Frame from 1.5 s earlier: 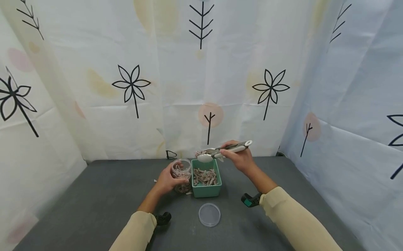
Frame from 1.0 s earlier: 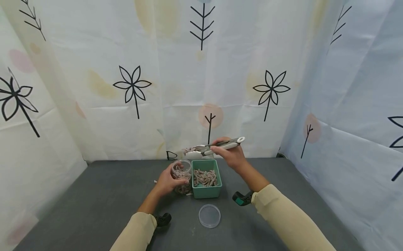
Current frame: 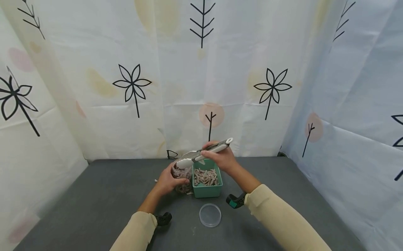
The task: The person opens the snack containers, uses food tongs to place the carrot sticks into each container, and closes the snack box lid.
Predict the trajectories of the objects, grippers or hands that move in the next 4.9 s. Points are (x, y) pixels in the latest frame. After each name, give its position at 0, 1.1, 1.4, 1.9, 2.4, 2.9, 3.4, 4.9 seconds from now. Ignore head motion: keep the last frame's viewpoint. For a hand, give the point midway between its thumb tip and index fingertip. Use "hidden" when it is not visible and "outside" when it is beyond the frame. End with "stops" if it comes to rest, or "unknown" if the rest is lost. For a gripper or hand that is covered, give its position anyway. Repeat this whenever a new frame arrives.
metal food tongs with white tips: (204, 153) (224, 152) (225, 156) (224, 162) (223, 165) (222, 170) (221, 165) (222, 155)
right hand: (201, 151) (221, 150) (222, 154) (220, 163) (219, 166) (218, 172) (217, 166) (220, 156)

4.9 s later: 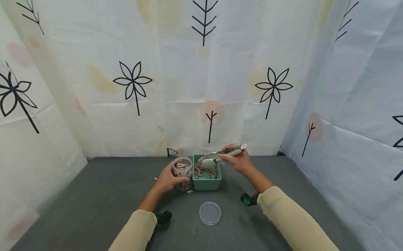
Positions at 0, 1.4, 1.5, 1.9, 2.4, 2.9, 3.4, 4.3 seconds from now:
metal food tongs with white tips: (223, 154) (205, 152) (205, 152) (205, 151) (211, 148) stops
right hand: (220, 155) (201, 152) (201, 152) (202, 150) (209, 146) stops

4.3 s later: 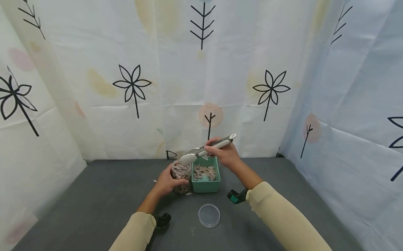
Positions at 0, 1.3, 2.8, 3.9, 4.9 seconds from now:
metal food tongs with white tips: (208, 149) (226, 158) (218, 161) (222, 157) (209, 149)
right hand: (205, 147) (224, 156) (214, 161) (219, 156) (207, 147)

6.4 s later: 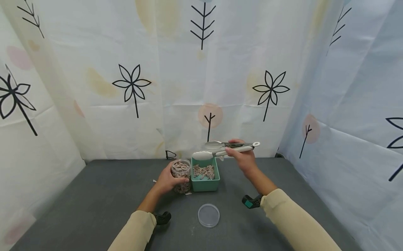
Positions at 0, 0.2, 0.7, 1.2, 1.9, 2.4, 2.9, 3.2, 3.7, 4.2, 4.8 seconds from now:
metal food tongs with white tips: (227, 149) (231, 151) (245, 155) (250, 161) (252, 168) (254, 174) (256, 178) stops
right hand: (226, 146) (232, 148) (246, 152) (252, 158) (259, 167) (264, 178) (266, 187) (267, 189) (267, 190) (255, 182) (228, 190)

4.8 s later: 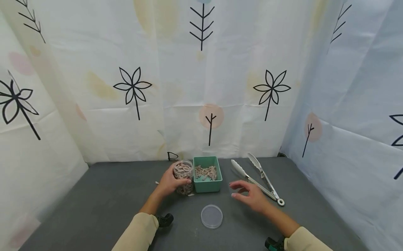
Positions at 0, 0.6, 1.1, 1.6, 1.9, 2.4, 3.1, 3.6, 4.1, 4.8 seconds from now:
clear round plastic lid: (212, 216) (212, 216) (212, 216) (217, 207) (217, 197) (206, 177) (191, 168) (184, 169) stops
right hand: (230, 191) (209, 213) (209, 221) (213, 212) (213, 201) (202, 181) (186, 171) (180, 172) stops

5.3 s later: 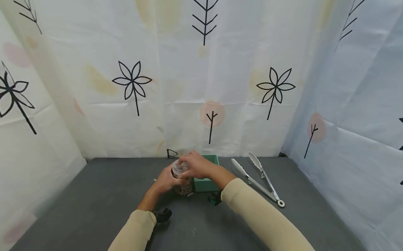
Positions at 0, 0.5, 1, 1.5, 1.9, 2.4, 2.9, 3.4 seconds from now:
right hand: (177, 172) (177, 173) (178, 172) (178, 172) (178, 171) (179, 167) (179, 165) (189, 164)

